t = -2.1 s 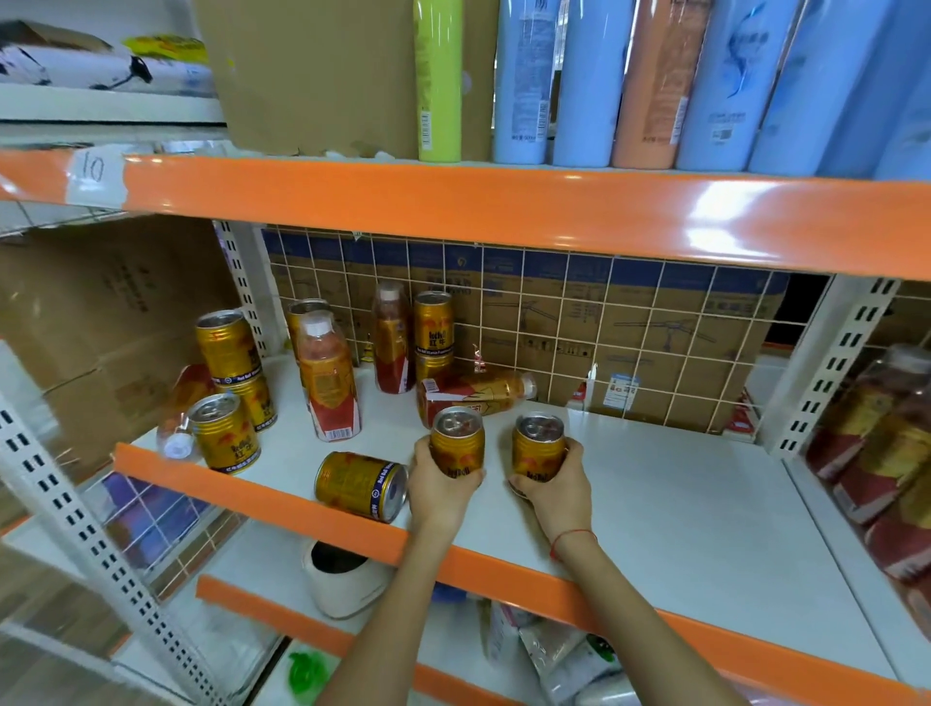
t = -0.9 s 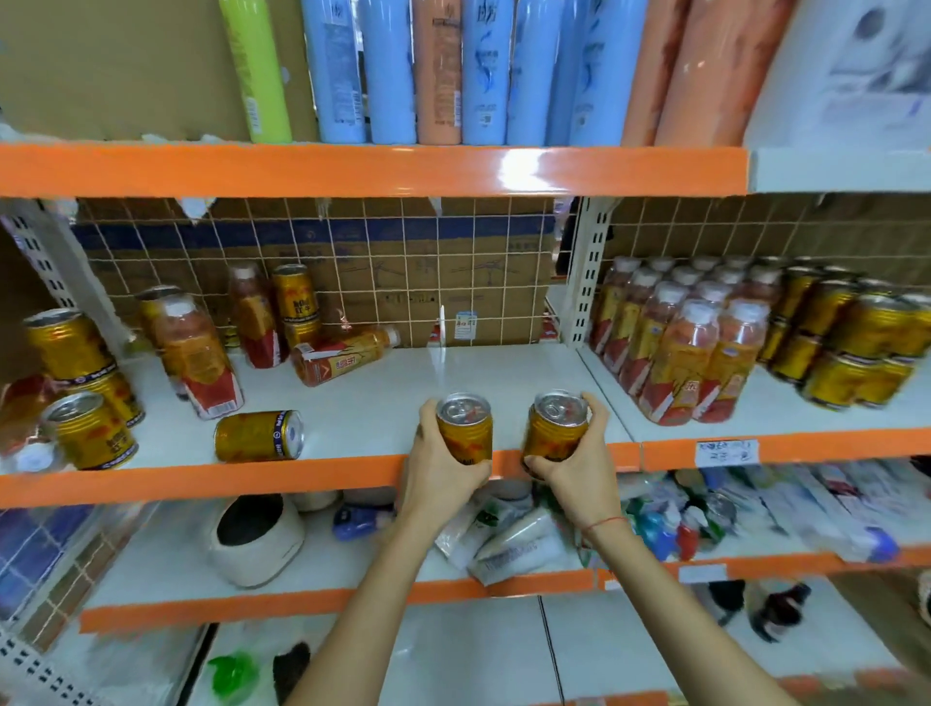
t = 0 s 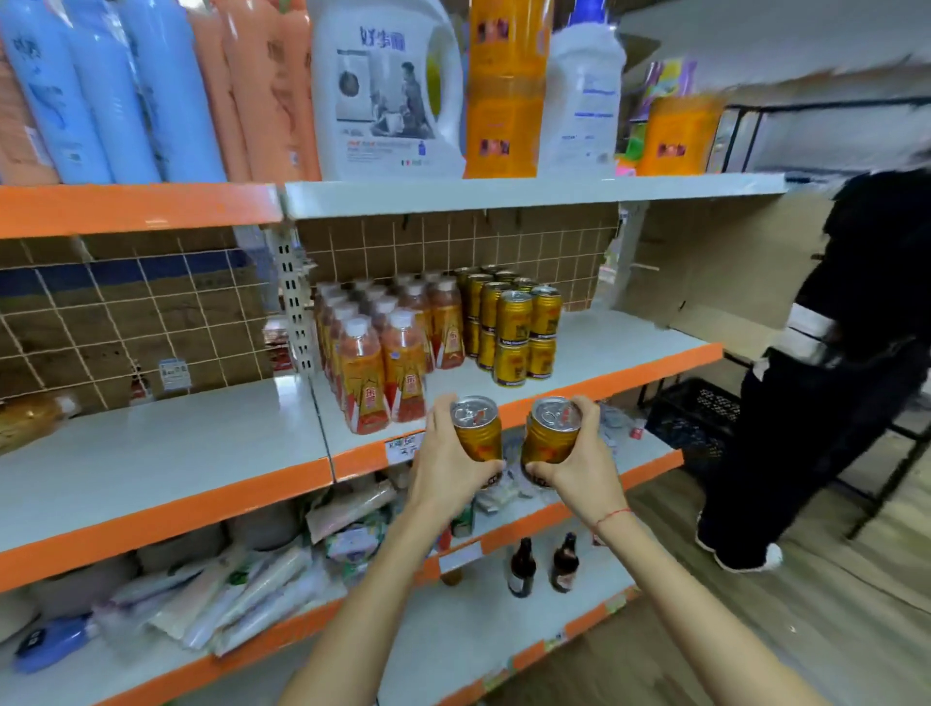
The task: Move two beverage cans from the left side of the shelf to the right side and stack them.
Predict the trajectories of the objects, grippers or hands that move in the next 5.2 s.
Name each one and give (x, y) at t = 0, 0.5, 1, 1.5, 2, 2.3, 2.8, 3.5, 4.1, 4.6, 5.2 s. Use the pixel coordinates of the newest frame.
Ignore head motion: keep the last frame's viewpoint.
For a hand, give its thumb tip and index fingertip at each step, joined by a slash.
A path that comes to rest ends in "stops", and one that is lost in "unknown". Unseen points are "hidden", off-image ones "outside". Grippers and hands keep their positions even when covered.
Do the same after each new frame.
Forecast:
gold Red Bull can: (477, 431) (584, 391) (600, 346) (589, 340) (577, 339) (576, 347) (560, 329) (533, 324) (525, 318) stops
gold Red Bull can: (551, 435) (635, 394) (657, 343) (624, 333) (601, 334) (601, 334) (598, 333) (571, 322) (564, 319) stops
left hand: (507, 459)/(456, 392) (610, 418)/(569, 361) (620, 363)/(586, 323) (608, 353)/(574, 322) (595, 352)/(560, 321) (585, 354)/(568, 320) (565, 335)/(541, 305) (547, 336)/(532, 337) (538, 329)/(525, 334) (533, 321)/(531, 326) (532, 323)/(523, 327)
right hand: (525, 466)/(565, 398) (615, 420)/(646, 364) (641, 364)/(663, 318) (615, 349)/(625, 309) (595, 353)/(596, 312) (597, 351)/(595, 312) (595, 349)/(594, 311) (567, 335)/(567, 303) (561, 333)/(560, 300) stops

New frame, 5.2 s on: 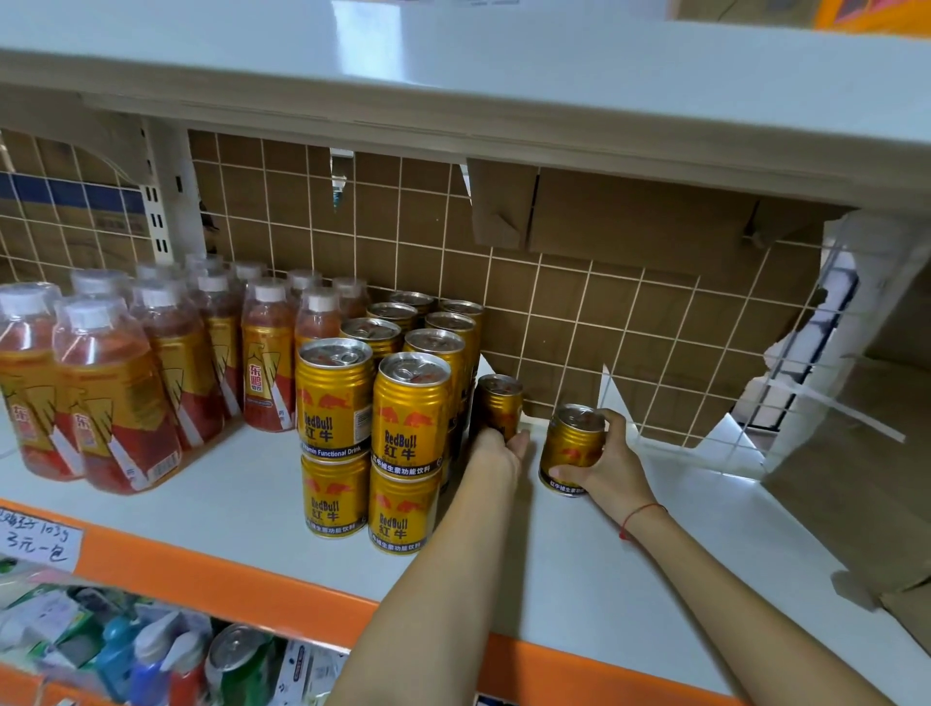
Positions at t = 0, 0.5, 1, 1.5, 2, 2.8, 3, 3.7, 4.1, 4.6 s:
gold Red Bull can: (572, 448) (573, 448) (572, 447) (572, 448) (572, 447) (554, 425) (547, 419) stops
left hand: (497, 429)/(496, 430) (513, 426)/(495, 435) (508, 430)/(494, 423) (510, 430)/(499, 424) (515, 430)/(504, 426) (510, 462)/(509, 426) (509, 463)/(509, 428) (510, 461)/(507, 422) (514, 460)/(505, 416) (538, 515)/(530, 461)
right hand: (548, 472)/(586, 411) (546, 473)/(586, 410) (547, 471)/(588, 409) (546, 470)/(587, 409) (547, 470)/(589, 409) (535, 452)/(571, 408) (524, 445)/(563, 405) (523, 436)/(560, 406) (524, 443)/(561, 407) (579, 494)/(607, 444)

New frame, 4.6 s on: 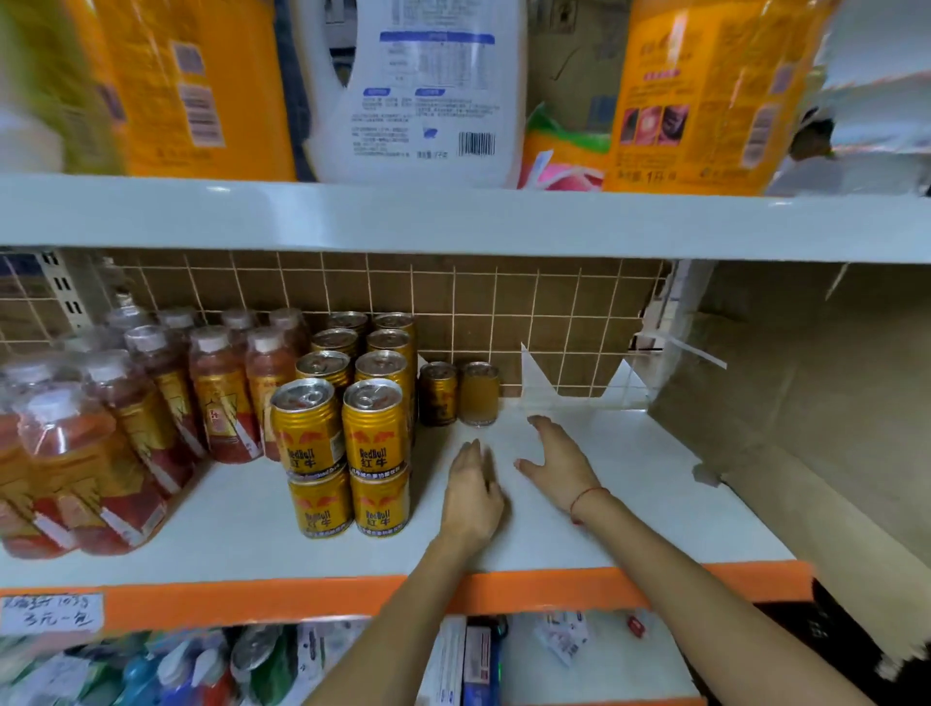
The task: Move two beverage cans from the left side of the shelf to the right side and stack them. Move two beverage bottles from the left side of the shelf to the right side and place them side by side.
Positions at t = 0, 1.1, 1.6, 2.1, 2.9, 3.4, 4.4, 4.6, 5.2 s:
left hand: (487, 480)/(474, 439) outside unknown
right hand: (515, 457)/(530, 413) outside/(24, 632) outside outside outside outside outside outside outside

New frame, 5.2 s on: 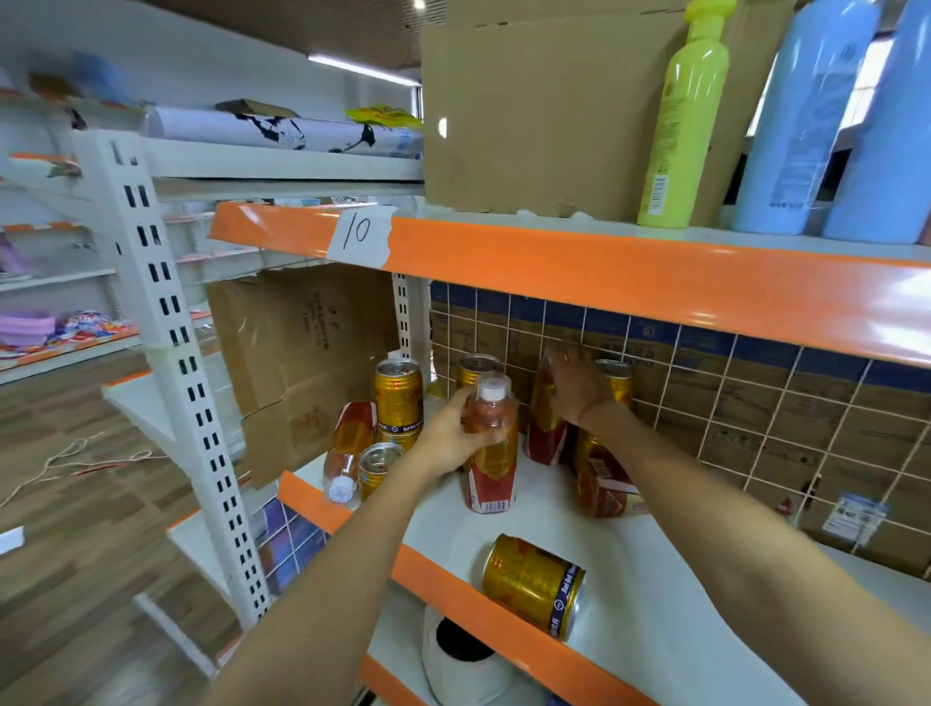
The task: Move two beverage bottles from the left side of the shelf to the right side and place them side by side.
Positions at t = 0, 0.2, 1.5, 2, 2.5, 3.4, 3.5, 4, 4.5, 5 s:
orange drink bottle with white cap: (492, 444) (490, 444) (484, 467) (566, 466) (651, 523) (655, 521) (662, 526) (663, 512) (666, 523) (866, 702)
orange drink bottle with white cap: (548, 409) (548, 410) (551, 475) (649, 505) (767, 560) (762, 553) (762, 550) (761, 545) (816, 568) outside
left hand: (507, 432)/(485, 387) (505, 429)/(482, 387) (514, 448)/(499, 396) (601, 444)/(570, 386) (699, 502)/(665, 441) (679, 539)/(650, 454) (677, 552)/(667, 471) (708, 569)/(624, 485) (716, 567)/(636, 482) outside/(827, 626)
right hand: (555, 388)/(551, 342) (547, 390)/(547, 344) (531, 425)/(541, 410) (649, 425)/(673, 438) (756, 491)/(797, 464) (720, 593)/(796, 557) (721, 595)/(798, 562) (724, 594)/(797, 571) (762, 600)/(853, 591) outside

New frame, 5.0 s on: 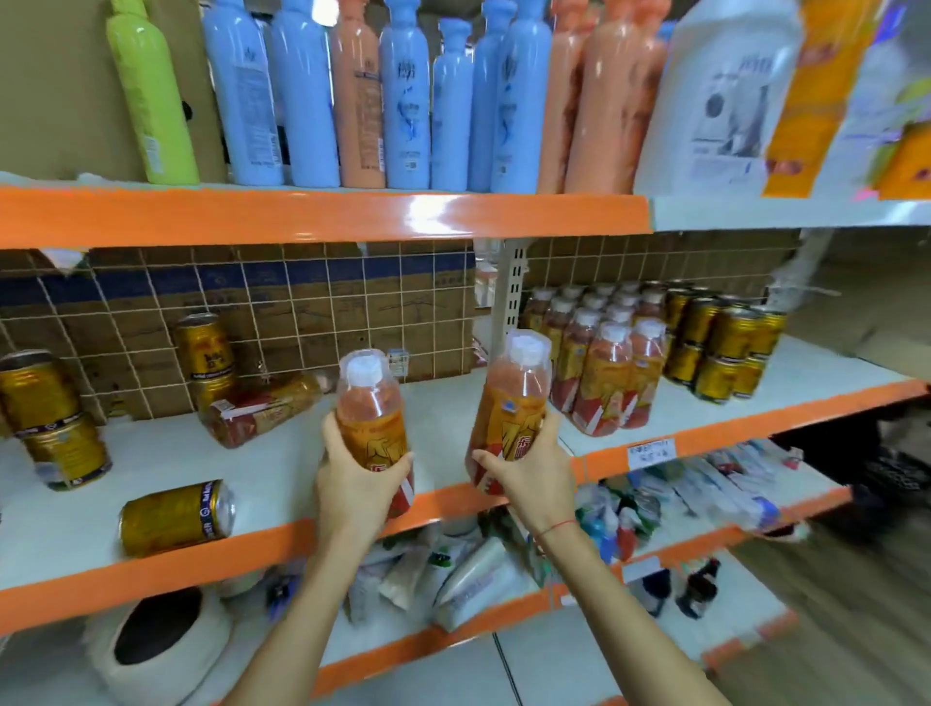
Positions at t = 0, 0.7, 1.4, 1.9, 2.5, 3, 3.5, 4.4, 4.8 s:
orange drink bottle with white cap: (374, 431) (642, 425) (719, 372) (689, 365) (704, 370) (698, 375) (689, 372) (648, 353) (650, 354)
orange drink bottle with white cap: (509, 412) (805, 445) (786, 375) (766, 368) (744, 361) (743, 363) (763, 362) (708, 343) (704, 344)
left hand: (413, 451)/(344, 404) (689, 457)/(622, 392) (758, 386)/(696, 349) (722, 377)/(671, 346) (724, 377)/(688, 331) (706, 377)/(696, 313) (700, 370)/(685, 316) (656, 340)/(645, 301) (658, 342)/(646, 302)
right hand: (476, 476)/(503, 472) (744, 496)/(789, 516) (764, 443)/(785, 440) unknown

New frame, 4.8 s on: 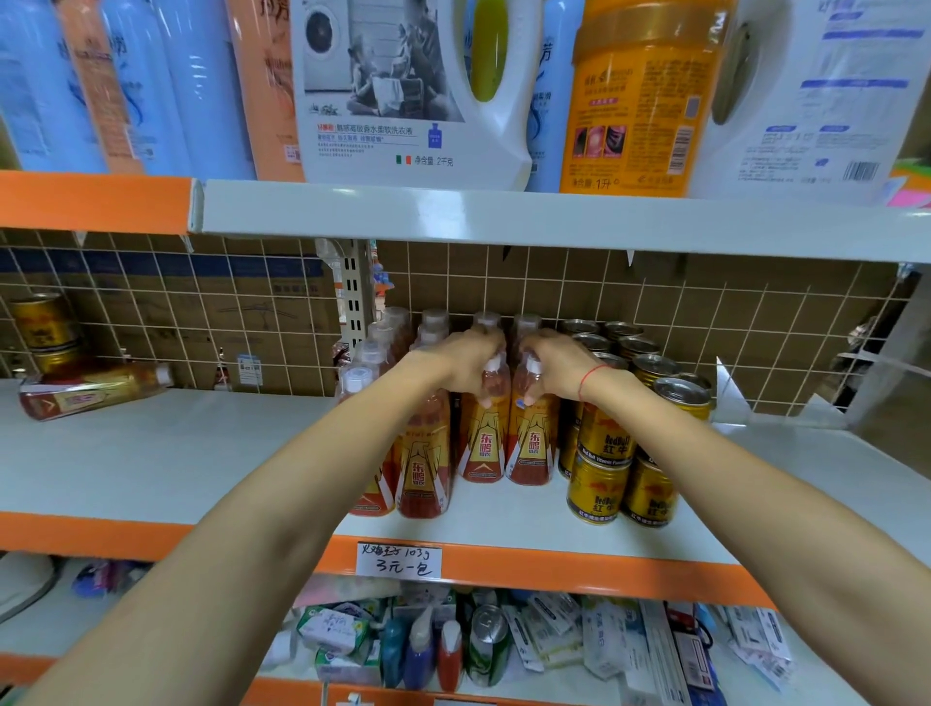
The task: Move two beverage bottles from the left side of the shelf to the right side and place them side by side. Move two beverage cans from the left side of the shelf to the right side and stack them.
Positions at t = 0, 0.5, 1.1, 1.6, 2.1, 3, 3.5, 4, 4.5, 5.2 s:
orange drink bottle with white cap: (532, 421) (533, 422) (534, 422) (534, 434) (506, 422) hidden hidden hidden hidden hidden
left hand: (486, 404)/(501, 345) (484, 404)/(503, 341) (492, 399)/(494, 332) (472, 406)/(455, 328) (236, 459)/(210, 367) outside outside outside outside outside
right hand: (522, 404)/(518, 354) (523, 403)/(516, 347) (525, 395)/(519, 338) (495, 401)/(493, 344) (262, 427)/(270, 356) outside outside outside outside outside

